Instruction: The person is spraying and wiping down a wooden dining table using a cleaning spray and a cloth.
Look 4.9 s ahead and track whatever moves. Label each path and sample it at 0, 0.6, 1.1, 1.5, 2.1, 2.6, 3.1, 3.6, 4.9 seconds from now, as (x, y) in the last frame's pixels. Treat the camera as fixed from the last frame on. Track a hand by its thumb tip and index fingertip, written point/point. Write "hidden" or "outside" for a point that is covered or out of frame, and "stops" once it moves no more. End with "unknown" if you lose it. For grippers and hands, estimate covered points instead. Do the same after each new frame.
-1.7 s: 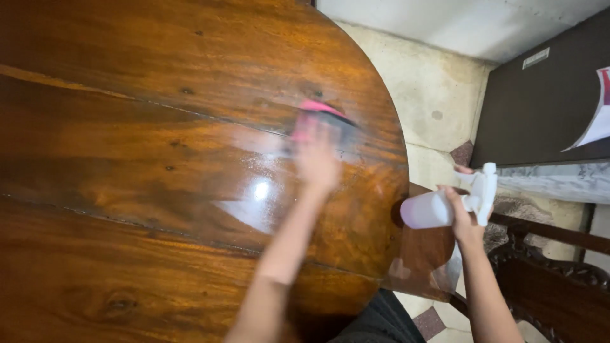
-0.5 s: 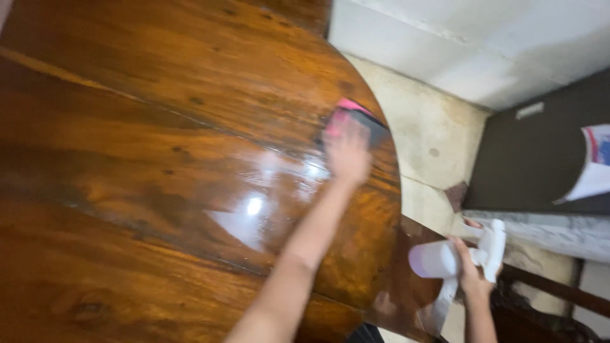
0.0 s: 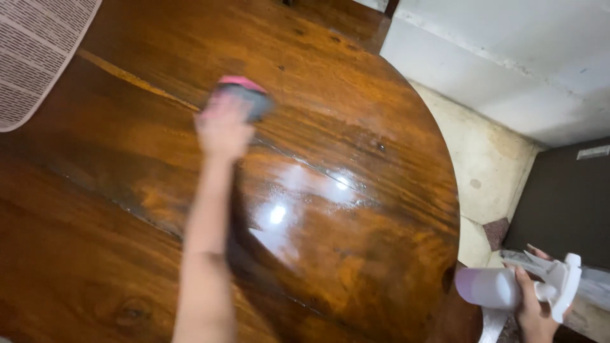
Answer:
grey and pink cloth: (238, 99) (179, 64) (444, 172) (365, 153) (235, 145) outside (236, 168) outside outside
white spray bottle: (510, 288) (500, 296) (520, 319) (530, 321) outside (525, 331) outside (362, 318) (326, 325)
left hand: (246, 129)/(246, 105) (205, 79)/(187, 66) (439, 206)/(449, 183) (351, 184)/(359, 161) (260, 162)/(241, 146) outside (249, 193)/(249, 171) outside outside
right hand: (519, 269)/(535, 260) (507, 281)/(521, 268) (524, 304)/(541, 292) (538, 305)/(552, 290) (547, 330)/(561, 311) (532, 313)/(540, 292) (502, 333)/(517, 308) (365, 304)/(379, 279) (325, 305)/(344, 281)

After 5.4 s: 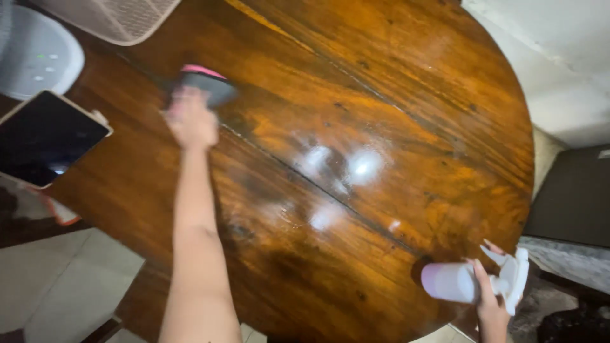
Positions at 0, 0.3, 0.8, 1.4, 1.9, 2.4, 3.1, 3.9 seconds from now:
grey and pink cloth: (202, 89) (175, 67) (462, 232) (241, 62) (228, 260) (463, 289) (420, 70) (480, 245)
white spray bottle: (469, 283) (480, 303) (479, 299) (510, 333) outside outside outside outside
left hand: (209, 114)/(201, 91) (203, 80)/(184, 59) (446, 239)/(460, 236) (254, 85)/(246, 65) (248, 269)/(238, 254) (449, 313)/(469, 299) (418, 95)/(418, 74) (461, 260)/(480, 250)
right hand: (476, 268)/(497, 251) (487, 284)/(487, 277) (491, 285)/(505, 268) (524, 321)/(544, 310) (568, 341)/(581, 324) outside outside outside

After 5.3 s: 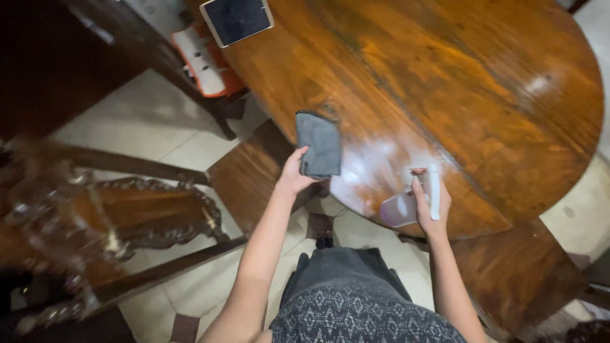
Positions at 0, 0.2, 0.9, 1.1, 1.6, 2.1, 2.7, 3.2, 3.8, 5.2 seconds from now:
grey and pink cloth: (318, 145) (305, 174) (130, 329) (104, 329) (275, 271) (266, 182) (260, 166) (319, 109) (325, 76) hidden
white spray bottle: (410, 202) (357, 217) (176, 337) (160, 342) (263, 324) (246, 207) (229, 200) (286, 148) (301, 113) hidden
carved wooden chair: (181, 205) (181, 205) (181, 205) (181, 205) (181, 205) (183, 199) (151, 177) (183, 144) (205, 122) (224, 114)
left hand: (307, 149)/(319, 146) (286, 192)/(297, 181) outside/(116, 322) outside/(76, 322) (5, 188)/(36, 174) (115, 75)/(132, 82) (138, 92)/(125, 102) (186, 51)/(172, 57) (226, 29)/(215, 39) outside
right hand: (414, 183)/(417, 173) (354, 202)/(355, 175) outside/(157, 308) outside/(154, 310) (275, 297)/(284, 297) (256, 196)/(264, 201) (249, 188)/(267, 188) (308, 130)/(326, 129) (313, 94)/(333, 90) unknown

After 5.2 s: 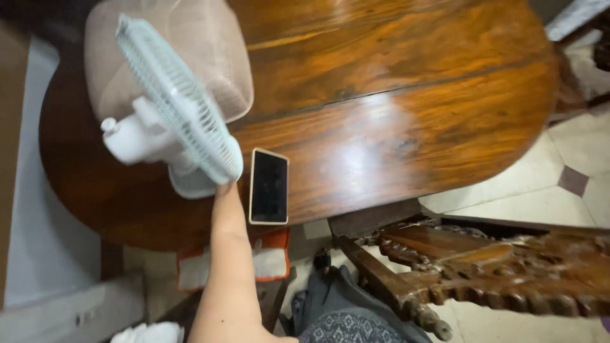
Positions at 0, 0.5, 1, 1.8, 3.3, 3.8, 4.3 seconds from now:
carved wooden chair: (577, 76) (577, 76) (577, 76) (577, 76) outside outside outside
left hand: (223, 161)/(213, 153) (234, 195)/(225, 196) outside outside outside outside outside

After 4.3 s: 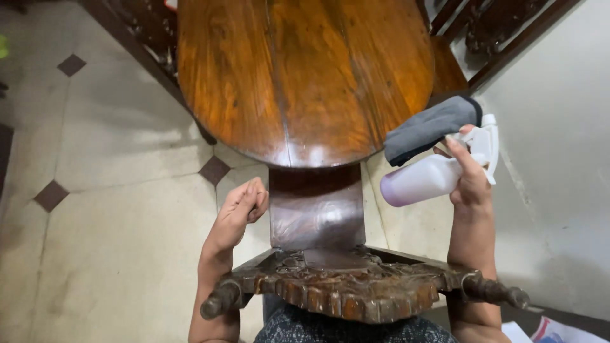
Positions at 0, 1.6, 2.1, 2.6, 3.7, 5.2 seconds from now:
grey and pink cloth: (431, 129) hidden hidden outside hidden hidden
white spray bottle: (437, 175) hidden hidden outside hidden hidden
carved wooden chair: (334, 255) (375, 202) (375, 202) hidden hidden hidden
left hand: (254, 188)/(257, 208) (170, 342)/(193, 328) outside outside outside unknown

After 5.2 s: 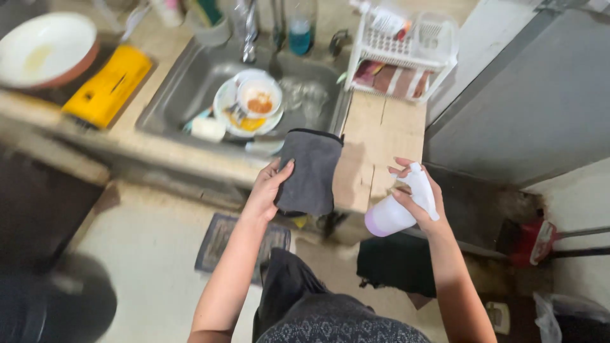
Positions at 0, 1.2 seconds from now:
white spray bottle: (400, 207) (413, 9)
left hand: (293, 163)/(300, 157) (313, 49)/(311, 30)
right hand: (395, 195)/(401, 179) outside

